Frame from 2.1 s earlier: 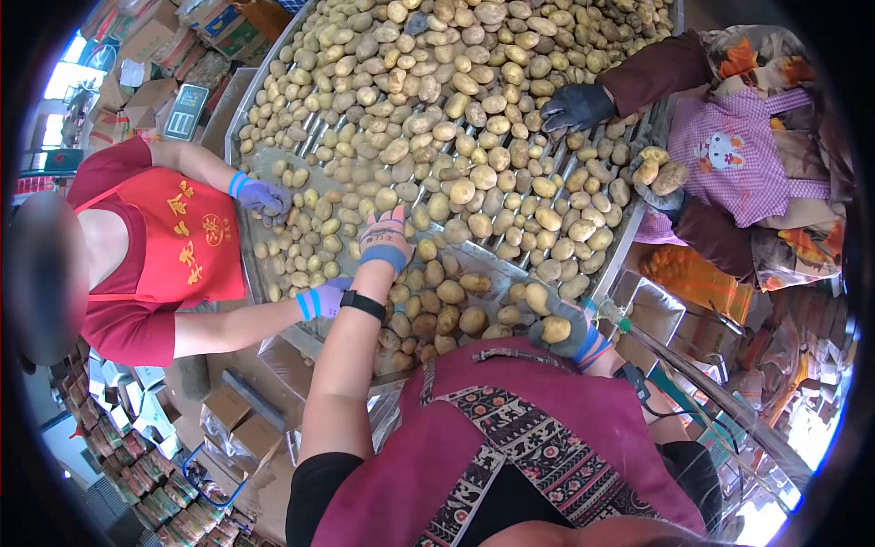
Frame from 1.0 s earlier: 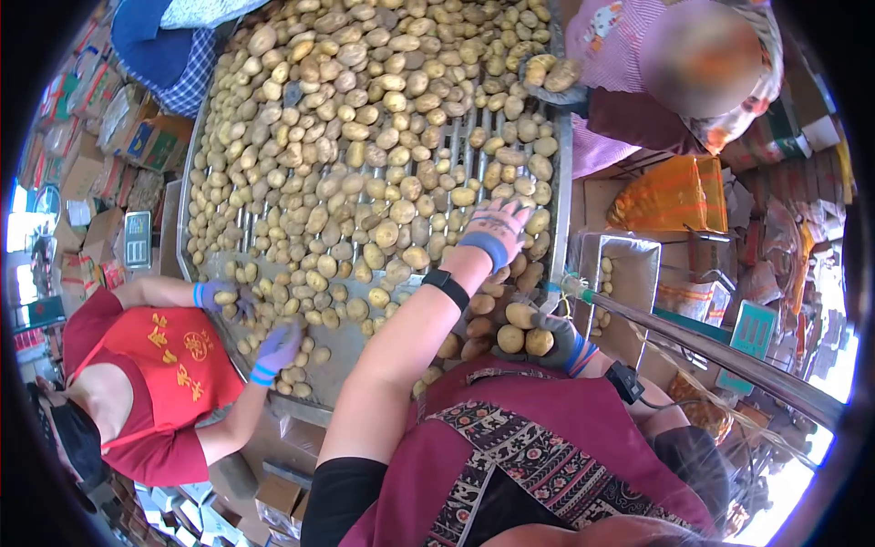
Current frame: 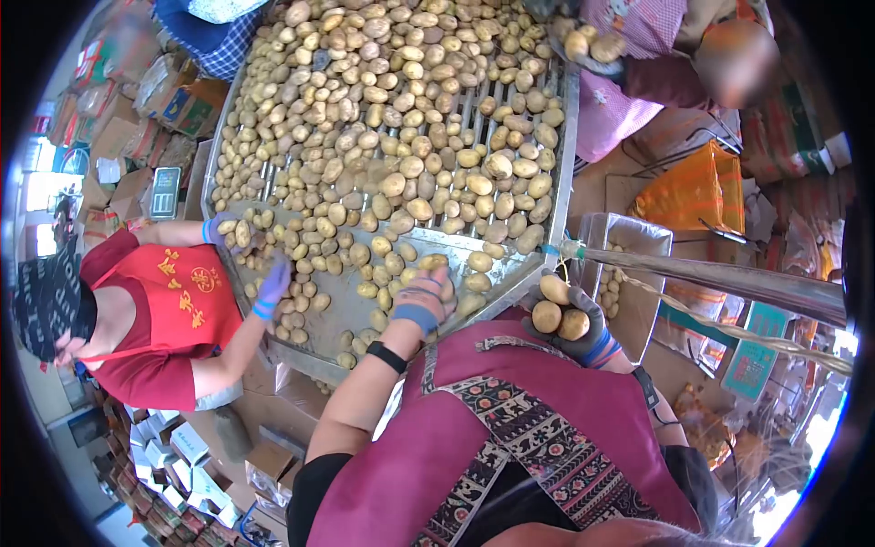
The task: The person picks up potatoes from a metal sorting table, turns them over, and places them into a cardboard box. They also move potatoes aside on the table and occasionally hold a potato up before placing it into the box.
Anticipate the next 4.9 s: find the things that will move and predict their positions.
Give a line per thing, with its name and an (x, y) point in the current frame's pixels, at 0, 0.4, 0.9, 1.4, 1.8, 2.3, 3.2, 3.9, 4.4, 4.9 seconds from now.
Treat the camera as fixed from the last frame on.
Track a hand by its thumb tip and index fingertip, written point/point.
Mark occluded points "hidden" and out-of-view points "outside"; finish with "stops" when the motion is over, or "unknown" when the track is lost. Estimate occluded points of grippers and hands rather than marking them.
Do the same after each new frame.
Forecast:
handful of yellow potatoes: (558, 310) (571, 320) (611, 338) (633, 346) (742, 251) hidden hidden hidden hidden hidden
tan potato: (433, 263) (389, 268) (593, 313) (582, 310) (549, 333) (502, 308) hidden hidden hidden hidden
handful of yellow potatoes: hidden hidden hidden hidden hidden hidden hidden (459, 255) (480, 267) (490, 270)
left hand: (450, 298)/(440, 268) (381, 271)/(388, 252) (584, 327)/(590, 280) (584, 308)/(594, 287) (559, 318)/(564, 313) (496, 306)/(500, 280) (338, 281)/(320, 268) (386, 268)/(382, 244) (410, 331)/(411, 301) (419, 202)/(411, 175)
right hand: (575, 289)/(546, 284) (595, 280)/(549, 287) (644, 308)/(602, 294) (662, 326)/(638, 312) (750, 277)/(743, 253) (584, 305)/(556, 285) (473, 274)/(472, 269) (467, 249)/(452, 250) (474, 259)/(457, 254) (493, 244)/(472, 254)

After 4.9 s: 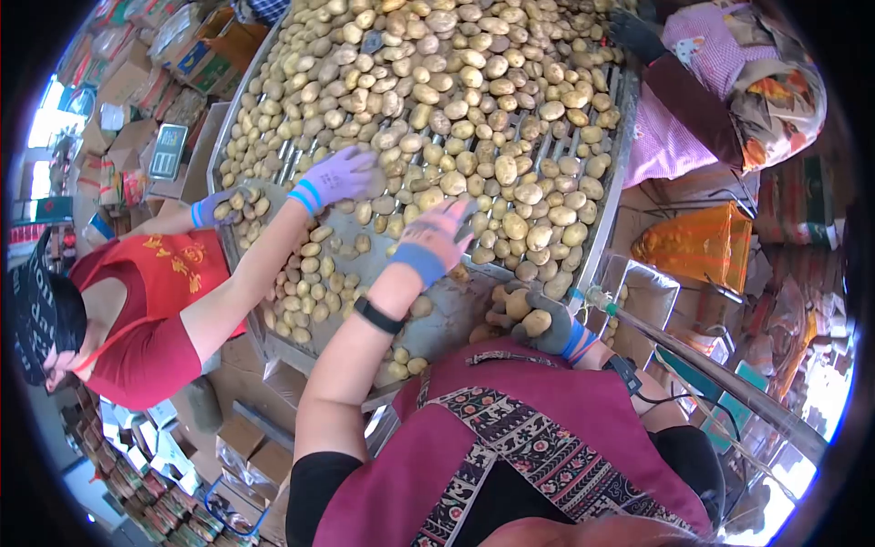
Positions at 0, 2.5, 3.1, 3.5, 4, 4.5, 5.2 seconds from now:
handful of yellow potatoes: (526, 313) (655, 418) (656, 428) (632, 415) (626, 414) (652, 422) (636, 434)
pair of pale potatoes: hidden (677, 415) (648, 375) (697, 430) (697, 416) (681, 440) (637, 405)
left hand: (468, 232)/(462, 200) (693, 404)/(677, 411) (666, 346)/(662, 362) (699, 443)/(714, 396) (699, 429)/(708, 392) (667, 458)/(698, 427) (624, 419)/(654, 391)
right hand: (535, 288)/(510, 292) (652, 425)/(652, 395) (675, 421)/(674, 391) (649, 403)/(644, 391) (646, 403)/(633, 391) (671, 424)/(661, 394) (668, 423)/(654, 385)

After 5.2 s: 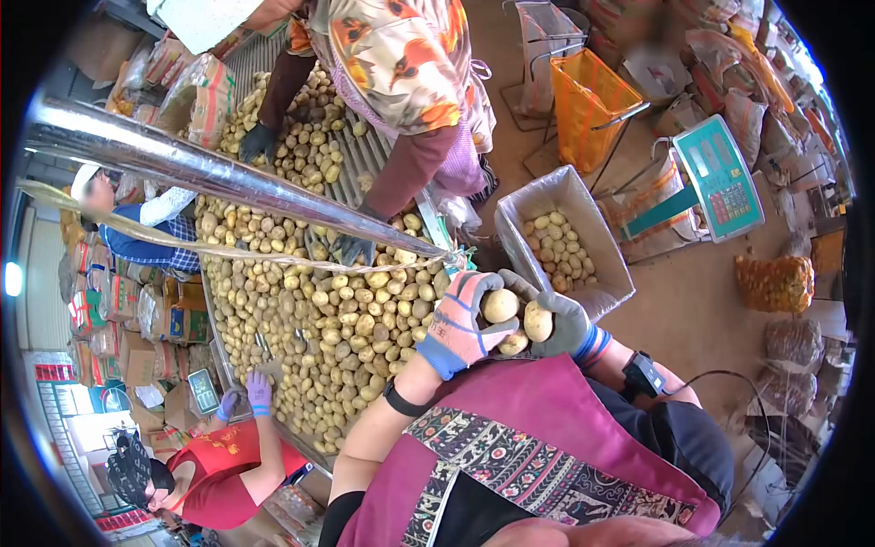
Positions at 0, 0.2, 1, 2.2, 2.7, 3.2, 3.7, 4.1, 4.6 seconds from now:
handful of yellow potatoes: (526, 330) (528, 315) (580, 196) hidden hidden hidden hidden hidden hidden
pair of pale potatoes: (500, 306) (477, 300) hidden hidden hidden hidden hidden hidden hidden
pair of yellow potatoes: hidden hidden hidden hidden hidden (378, 357) (381, 328) (382, 342) (374, 334)
left hand: (510, 327)/(498, 281) (491, 321)/(473, 281) (442, 361)/(437, 336) (338, 340)/(325, 333) (310, 392)/(297, 384) (338, 396)/(330, 387) (362, 399)/(346, 396) (357, 341)/(338, 325) (290, 303)/(274, 297)
right hand: (544, 291)/(500, 276) (540, 282)/(497, 272) (598, 176)/(566, 174) (388, 347)/(371, 326) (381, 326)/(353, 298) (375, 360)/(372, 360) (379, 331)/(377, 326) (370, 332)/(370, 332) (371, 337)/(365, 324)

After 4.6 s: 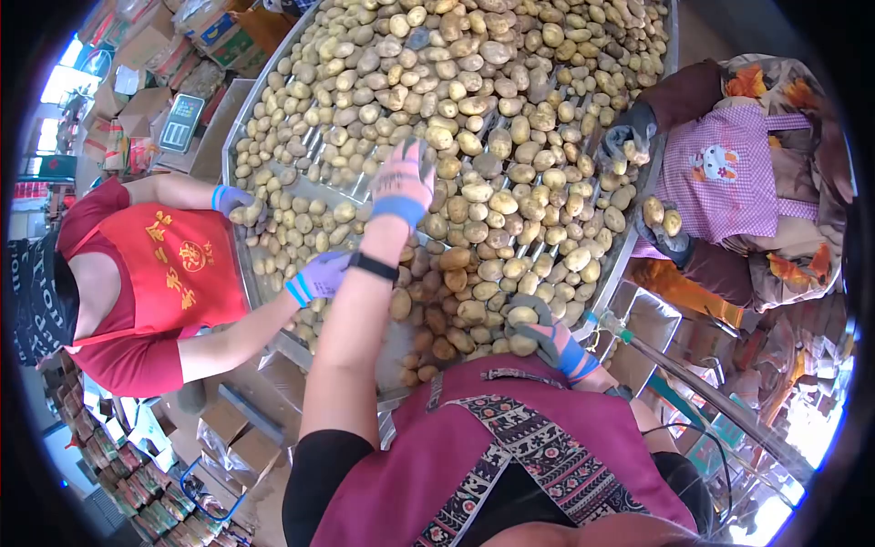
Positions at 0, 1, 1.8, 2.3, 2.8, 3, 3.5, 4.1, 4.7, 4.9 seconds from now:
pair of yellow potatoes: (522, 331) (536, 345) hidden hidden hidden hidden hidden hidden hidden hidden
round yellow potato: hidden hidden hidden hidden (583, 363) (589, 352) (580, 354) (572, 344) (562, 356) (568, 347)
oval yellow potato: hidden hidden hidden hidden hidden hidden hidden hidden (545, 331) (561, 318)
left hand: (431, 170)/(415, 140) (441, 335)/(434, 302) (458, 339)/(453, 306) (501, 326)/(503, 301) (504, 288)/(516, 257) (473, 271)/(477, 235) (467, 344)/(468, 313) (468, 311)/(465, 276) (420, 298)/(411, 267) (428, 320)/(420, 286)
right hand: (520, 333)/(515, 305) (543, 315)/(522, 299) (549, 332)/(553, 305) (576, 333)/(556, 314) (589, 345)/(571, 345) (600, 347)/(584, 342) (588, 351)/(572, 343) (578, 335)/(562, 332) (564, 325)/(538, 314) (551, 321)/(542, 314)

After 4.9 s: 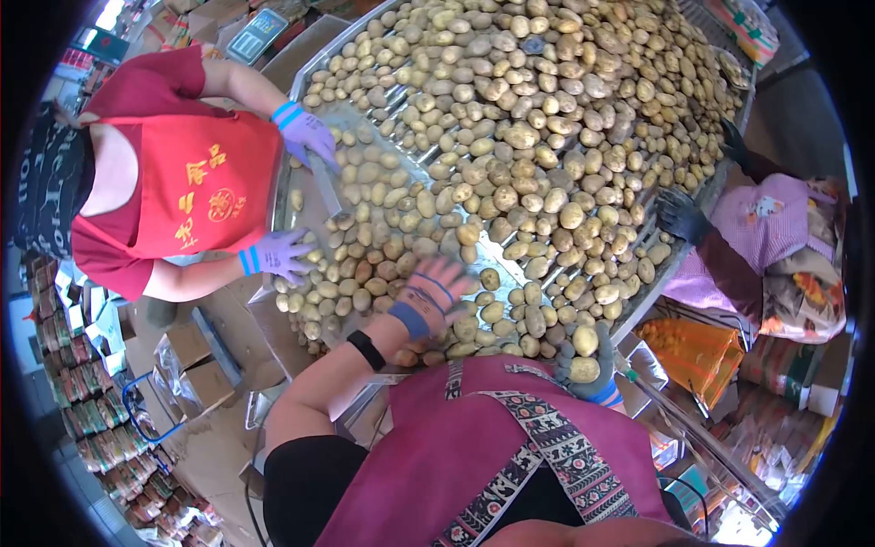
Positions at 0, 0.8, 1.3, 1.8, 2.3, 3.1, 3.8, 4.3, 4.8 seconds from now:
round yellow potato: (584, 369) (547, 363) (534, 351) (547, 366) (571, 391) (525, 443) (261, 449) (306, 484) (371, 445)
oval yellow potato: (585, 341) (547, 331) (524, 327) (545, 336) (566, 362) (535, 452) hidden hidden hidden
large brown potato: hidden hidden hidden (402, 296) (463, 426) (479, 411) (487, 404) (440, 454) (297, 505)
left hand: (462, 305)/(465, 269) (464, 351)/(477, 325) (399, 297)/(405, 278) (415, 325)/(407, 265) (464, 448)/(468, 408) (496, 478)/(516, 440) (289, 472)/(244, 422) (329, 508)/(287, 453) (296, 524)/(288, 482)
right hand: (577, 340)/(567, 332) (566, 317)/(532, 321) (536, 326)/(529, 302) (565, 319)/(538, 315) (584, 360)/(555, 334) (535, 437)/(513, 416) (488, 395)/(476, 386) (417, 431)/(398, 417) (385, 468)/(353, 431)

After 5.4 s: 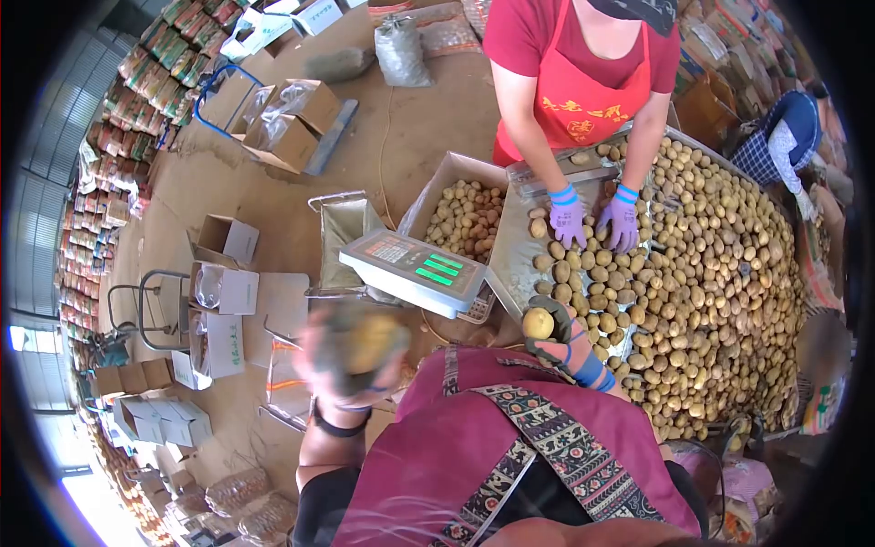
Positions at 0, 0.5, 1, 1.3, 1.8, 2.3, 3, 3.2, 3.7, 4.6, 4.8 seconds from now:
round yellow potato: (537, 323) (556, 327) (616, 375) (627, 396) (645, 398) (656, 405) hidden hidden hidden hidden hidden
left hand: (401, 344)/(326, 325) (428, 316)/(422, 284) (558, 398)/(574, 376) (586, 377)/(596, 358) (586, 307)/(592, 284) (569, 325)/(587, 301) (570, 337)/(582, 316) (570, 336)/(587, 322) (605, 307)/(604, 280) (609, 288)/(623, 272) (627, 304)/(638, 290)
right hand: (532, 347)/(538, 301) (548, 343)/(555, 314) (610, 377)/(622, 369) (622, 396)/(633, 389) (637, 395)/(653, 393) (639, 403)/(670, 394) (569, 483)/(584, 486) (582, 443)/(598, 437) (608, 407)/(636, 395) (648, 399)/(640, 390) (633, 411)/(636, 402)

